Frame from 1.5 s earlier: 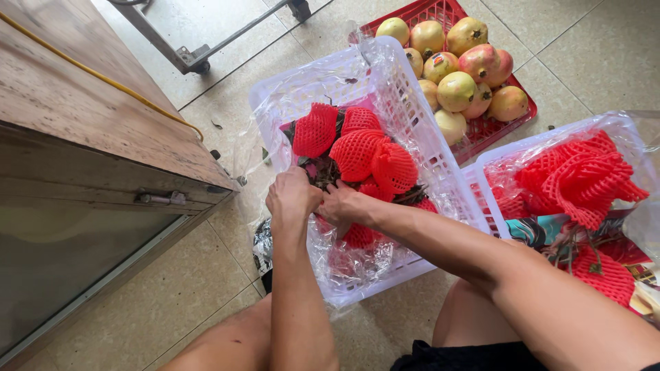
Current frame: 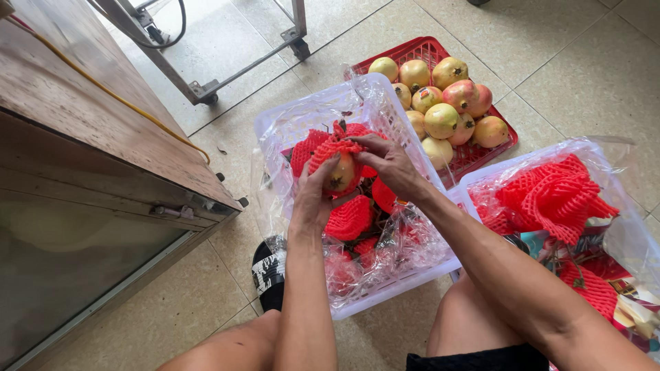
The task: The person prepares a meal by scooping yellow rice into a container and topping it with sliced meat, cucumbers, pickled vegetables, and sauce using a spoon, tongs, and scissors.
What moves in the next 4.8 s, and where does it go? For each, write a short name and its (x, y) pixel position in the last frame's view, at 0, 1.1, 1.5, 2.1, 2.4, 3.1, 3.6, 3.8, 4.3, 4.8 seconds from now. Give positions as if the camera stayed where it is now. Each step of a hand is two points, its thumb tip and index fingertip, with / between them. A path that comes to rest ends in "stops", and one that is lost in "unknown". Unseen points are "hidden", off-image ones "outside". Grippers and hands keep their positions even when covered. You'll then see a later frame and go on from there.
pink-yellow pomegranate: (339, 172) (325, 166) (328, 172) (336, 188) (305, 169) (346, 150) (477, 136) (473, 161) (447, 169) (447, 169)
red foam fruit net: (332, 151) (345, 140) (348, 139) (357, 138) (378, 154) (378, 154) (378, 154) (378, 154) hidden hidden
left hand: (331, 157)/(328, 149) (351, 169)/(307, 151) (353, 178)/(317, 145) (320, 190)/(349, 180) (303, 167)/(314, 157) (361, 135)/(336, 139) (403, 132)/(381, 120) (378, 129)/(371, 122) (373, 55)/(423, 31) unknown
right hand: (359, 153)/(347, 135) (350, 151)/(386, 125) (354, 152)/(347, 150) (365, 138)/(354, 141) (354, 190)/(355, 139) (399, 166)/(394, 142) (459, 149)/(461, 142) (458, 157)/(466, 155) (498, 119)/(497, 121) unknown

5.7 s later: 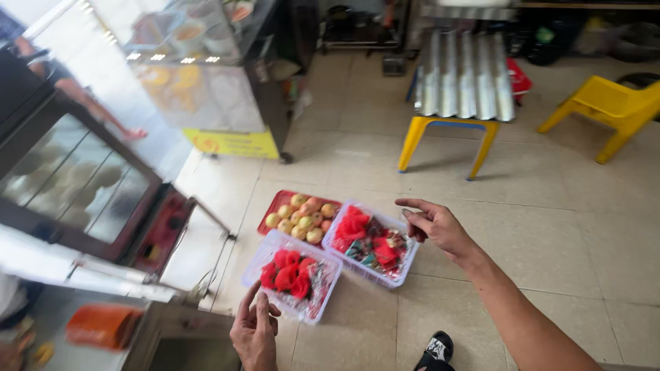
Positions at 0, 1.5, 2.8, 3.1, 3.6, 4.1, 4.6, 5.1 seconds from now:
empty perforated metal baguette tray: (464, 75) (464, 75) (464, 75) (464, 75) (464, 75) (464, 75) (464, 75) (472, 86)
left hand: (263, 296)/(258, 283) outside outside outside outside (487, 13)/(493, 19) (420, 102)/(406, 103) (425, 88)/(419, 98)
right hand: (409, 212)/(396, 204) outside outside outside outside (545, 45)/(541, 51) (470, 145)/(469, 165) (481, 129)/(480, 143)

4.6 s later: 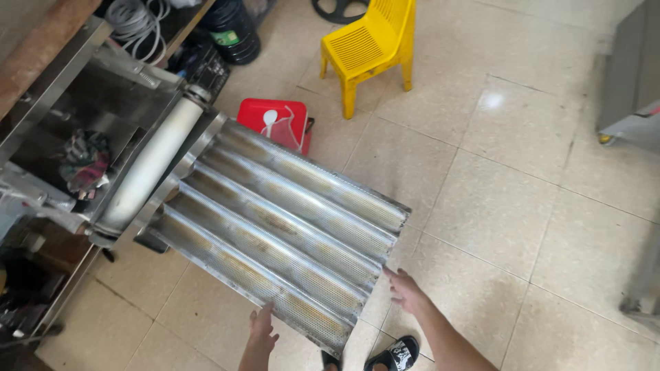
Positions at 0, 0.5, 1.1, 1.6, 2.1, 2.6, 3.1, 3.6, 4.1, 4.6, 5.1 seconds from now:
empty perforated metal baguette tray: (280, 235) (303, 233) (445, 205) outside hidden outside outside hidden hidden hidden hidden
left hand: (273, 300)/(253, 310) (248, 277)/(253, 281) (403, 237)/(396, 237) outside outside outside outside (448, 96)/(440, 91) (312, 139)/(313, 141) (296, 128)/(287, 137) (286, 121)/(285, 128)
right hand: (384, 267)/(400, 268) (388, 263)/(397, 263) (597, 326)/(574, 322) outside unknown

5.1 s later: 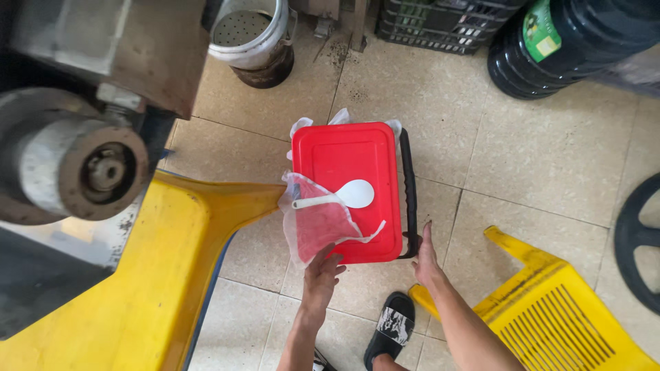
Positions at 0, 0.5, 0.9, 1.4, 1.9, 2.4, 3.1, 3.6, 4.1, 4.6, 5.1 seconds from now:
red and white cooler box of yellow rice: (348, 193) (356, 198) (354, 270) outside outside outside stops
red cooler lid: (345, 193) (353, 199) (347, 281) outside outside outside outside outside outside (51, 140) (46, 122)
white plastic rice spoon: (340, 197) (340, 197) (340, 197) (340, 197) (340, 197) (340, 197) (281, 252) outside outside (288, 246) outside
white mesh cloth: (318, 220) (318, 220) (318, 220) outside outside outside stops
left hand: (334, 261)/(333, 246) (310, 322)/(310, 302) outside outside outside outside outside outside outside outside unknown
right hand: (430, 226)/(405, 233) (349, 187)/(359, 203) (340, 259)/(353, 278) outside outside outside outside outside outside outside/(12, 209) outside

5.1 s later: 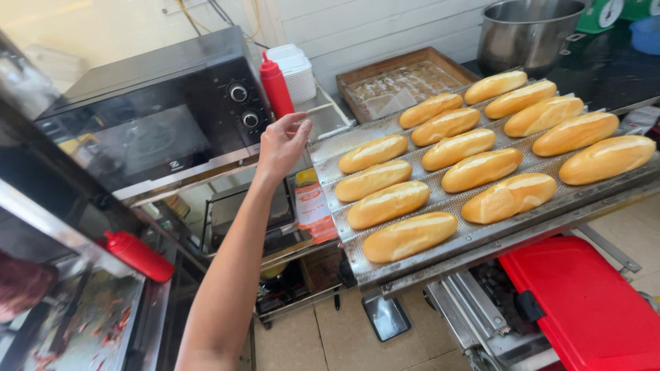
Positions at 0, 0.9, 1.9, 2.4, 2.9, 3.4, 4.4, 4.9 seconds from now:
white plastic rice spoon: (520, 238) (320, 51) (299, 70) (447, 14) outside outside outside outside
white foam clamshell container: (288, 60) (288, 60) (291, 58) (374, 1) outside outside outside outside
left hand: (309, 124)/(305, 116) (326, 118)/(326, 109) (301, 116)/(305, 113) (355, 84)/(364, 84) (572, 215)/(578, 209) outside outside outside
right hand: (635, 251)/(610, 250) (319, 71)/(325, 60) (306, 76)/(304, 70) (417, 26)/(417, 33) outside outside outside outside

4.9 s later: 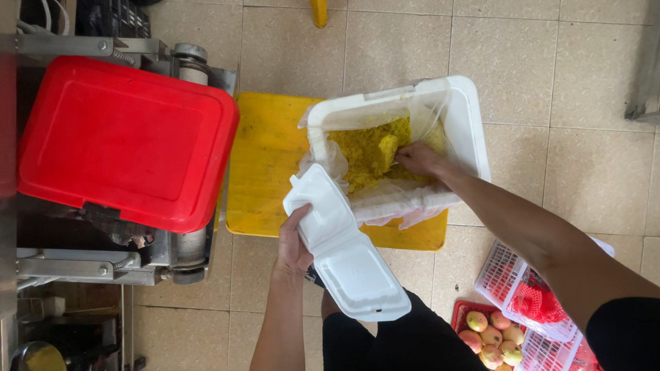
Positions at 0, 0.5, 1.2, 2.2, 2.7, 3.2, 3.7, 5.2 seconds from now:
white plastic rice spoon: (389, 155) (378, 156) (404, 183) (376, 168) (359, 175) (356, 185) (408, 160) (349, 248)
white foam clamshell container: (340, 243) (340, 240) (395, 207) (329, 255) (330, 254) (334, 250) (323, 247) (375, 265)
left hand: (306, 204)/(319, 196) (298, 206)/(305, 200) (336, 166)/(351, 154) (263, 220)/(290, 211) (265, 214)/(291, 207) (268, 215)/(294, 208) (243, 218)/(273, 200) (280, 246)/(310, 212)
right hand: (396, 158)/(396, 159) (390, 159)/(392, 163) (410, 195)/(407, 184) (386, 166)/(385, 165) (369, 174)/(367, 174) (368, 181)/(363, 179) (426, 163)/(419, 156) (395, 269)/(367, 240)

